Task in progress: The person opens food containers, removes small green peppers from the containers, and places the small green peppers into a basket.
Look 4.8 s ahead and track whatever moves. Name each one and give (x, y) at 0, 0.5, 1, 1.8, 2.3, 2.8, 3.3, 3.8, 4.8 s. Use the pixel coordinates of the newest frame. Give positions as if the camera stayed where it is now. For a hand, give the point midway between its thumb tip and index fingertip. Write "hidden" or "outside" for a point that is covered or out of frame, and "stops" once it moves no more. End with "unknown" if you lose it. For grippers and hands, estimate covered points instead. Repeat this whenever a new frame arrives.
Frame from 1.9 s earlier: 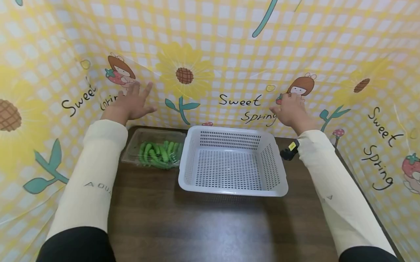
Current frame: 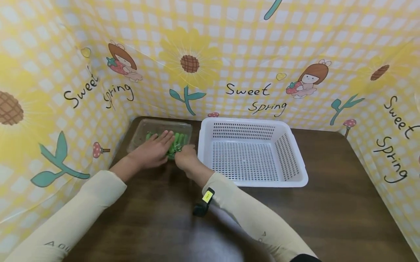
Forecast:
clear plastic clamshell container: (161, 138) (159, 139) (160, 139) (161, 141) (165, 141) (169, 140) stops
left hand: (165, 147) (165, 147) (166, 147) (168, 148) (151, 143) (156, 147) (160, 144) (153, 152) (153, 150)

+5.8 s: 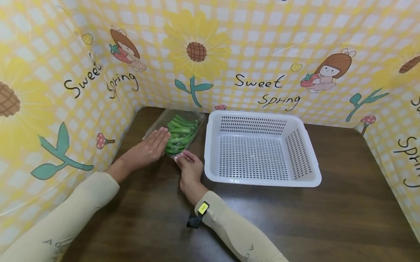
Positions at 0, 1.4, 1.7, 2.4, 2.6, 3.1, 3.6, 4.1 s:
left hand: (159, 140) (127, 154) (144, 145) (163, 128) (167, 127) (171, 125) (178, 125) (176, 123)
right hand: (174, 153) (180, 162) (182, 201) (293, 179) (292, 180) (294, 177) stops

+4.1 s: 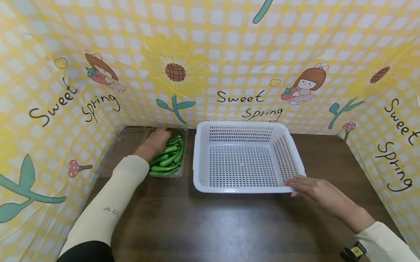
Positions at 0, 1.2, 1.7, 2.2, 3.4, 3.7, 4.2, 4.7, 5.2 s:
small green pepper: hidden (225, 120) (269, 134) hidden (258, 145) stops
small green pepper: hidden hidden hidden hidden (172, 142) (172, 142) (173, 141) (172, 137) (188, 121)
left hand: (161, 139) (214, 123) (255, 137) (260, 144) (182, 121) (162, 135) (163, 142) (162, 137) (177, 124)

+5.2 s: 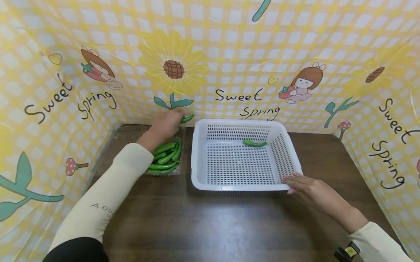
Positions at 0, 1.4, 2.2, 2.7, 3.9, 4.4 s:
small green pepper: (186, 119) hidden (262, 148) (256, 147) stops
small green pepper: (165, 148) (165, 148) (165, 148) hidden (167, 145) (174, 131)
left hand: (175, 122) (253, 144) (252, 145) (214, 119) (158, 148) (168, 131)

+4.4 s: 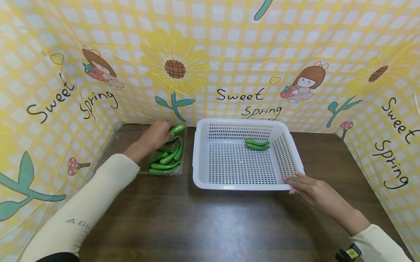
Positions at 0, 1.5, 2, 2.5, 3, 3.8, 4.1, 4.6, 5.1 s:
small green pepper: (175, 130) (265, 138) (266, 151) (266, 151) (259, 151) stops
small green pepper: hidden (166, 140) (166, 140) (166, 140) (168, 139) (172, 138) (173, 134) (198, 120) (234, 122)
left hand: (169, 131) (253, 139) (255, 151) (255, 147) (190, 119) (164, 139) (168, 136) (192, 122) (230, 122)

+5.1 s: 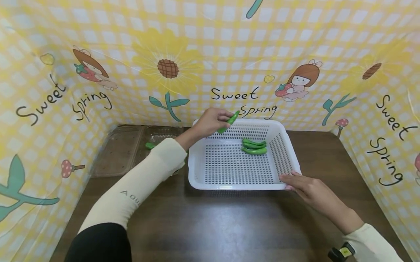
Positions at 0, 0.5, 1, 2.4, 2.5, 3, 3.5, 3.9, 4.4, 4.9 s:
small green pepper: (229, 122) (261, 143) (261, 157) (252, 155) stops
small green pepper: (151, 146) (151, 146) (151, 146) (151, 146) (151, 146) (164, 147) (176, 128) (196, 117) (224, 114) (248, 122)
left hand: (225, 121) (253, 145) (251, 156) (158, 140) (155, 144) (155, 148) (176, 133) (197, 119) (223, 117) (243, 127)

